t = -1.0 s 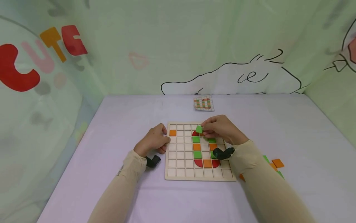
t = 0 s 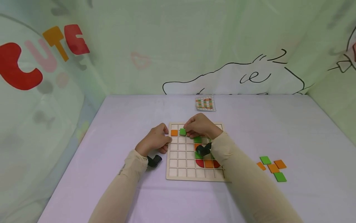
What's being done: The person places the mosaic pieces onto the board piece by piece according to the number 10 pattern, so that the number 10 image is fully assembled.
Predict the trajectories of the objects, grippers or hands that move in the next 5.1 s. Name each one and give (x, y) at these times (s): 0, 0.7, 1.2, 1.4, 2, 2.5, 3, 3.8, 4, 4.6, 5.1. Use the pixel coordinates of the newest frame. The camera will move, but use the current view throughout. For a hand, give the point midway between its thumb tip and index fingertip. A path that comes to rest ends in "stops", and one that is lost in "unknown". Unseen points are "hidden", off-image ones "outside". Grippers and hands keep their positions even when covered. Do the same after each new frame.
orange square tile: (280, 164) (280, 164) (280, 164) (280, 164) (280, 164) (280, 164) (280, 164) (277, 163) (277, 161) (245, 145) (214, 138)
right hand: (192, 129) (192, 129) (193, 128) (199, 128) (256, 142) (286, 159) (287, 164) (285, 162) (283, 158) (254, 141) (223, 135)

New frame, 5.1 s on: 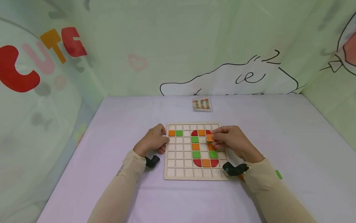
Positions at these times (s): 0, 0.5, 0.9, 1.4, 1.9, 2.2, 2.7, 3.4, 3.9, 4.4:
orange square tile: (210, 138) (193, 136) (183, 137) (180, 139) stops
green square tile: (261, 158) (261, 158) (261, 158) (261, 158) (261, 158) (261, 158) (261, 158) (259, 158) (258, 157) (248, 149)
right hand: (219, 135) (202, 133) (192, 134) (190, 136) (190, 136) (198, 133) (247, 136) (265, 155) (267, 157) (257, 146)

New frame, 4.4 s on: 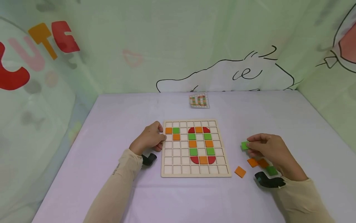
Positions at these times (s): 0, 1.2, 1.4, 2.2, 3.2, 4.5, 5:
green square tile: (245, 146) (192, 138) (187, 140) (179, 143) stops
right hand: (254, 142) (202, 136) (197, 137) (188, 140) (187, 141) (262, 158) (259, 162)

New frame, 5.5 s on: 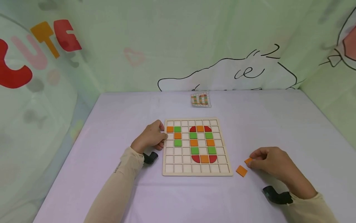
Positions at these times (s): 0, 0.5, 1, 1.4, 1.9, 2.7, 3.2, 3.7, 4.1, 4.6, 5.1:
orange square tile: (249, 162) (241, 158) (211, 145) (194, 145) (182, 148) (179, 149) stops
green square tile: (274, 170) (274, 170) (274, 170) (274, 170) (274, 170) (274, 170) (274, 170) (274, 170) (274, 170) (272, 169) (265, 169)
right hand: (257, 161) (249, 155) (220, 142) (204, 142) (192, 144) (188, 147) (188, 148) (209, 142) (256, 152) (278, 166) (273, 165)

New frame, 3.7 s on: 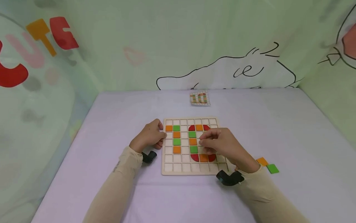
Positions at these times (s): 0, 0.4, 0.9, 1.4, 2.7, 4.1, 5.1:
green square tile: (273, 168) (273, 168) (271, 167) (264, 167) (193, 151) (178, 157) (177, 158)
right hand: (208, 141) (255, 151) (277, 165) (272, 164) (203, 148) (188, 154) (188, 153)

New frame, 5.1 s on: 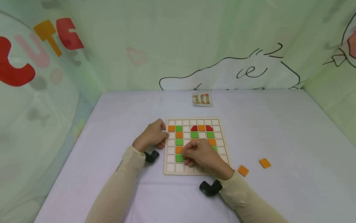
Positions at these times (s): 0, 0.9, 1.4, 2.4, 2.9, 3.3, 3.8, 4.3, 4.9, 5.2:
orange square tile: (265, 163) (265, 163) (262, 162) (224, 150) (202, 151) (193, 154) (190, 155) (189, 156) stops
right hand: (191, 153) (268, 159) (270, 162) (233, 147) (211, 149) (203, 151) (199, 153) (199, 154) (198, 155) (201, 152)

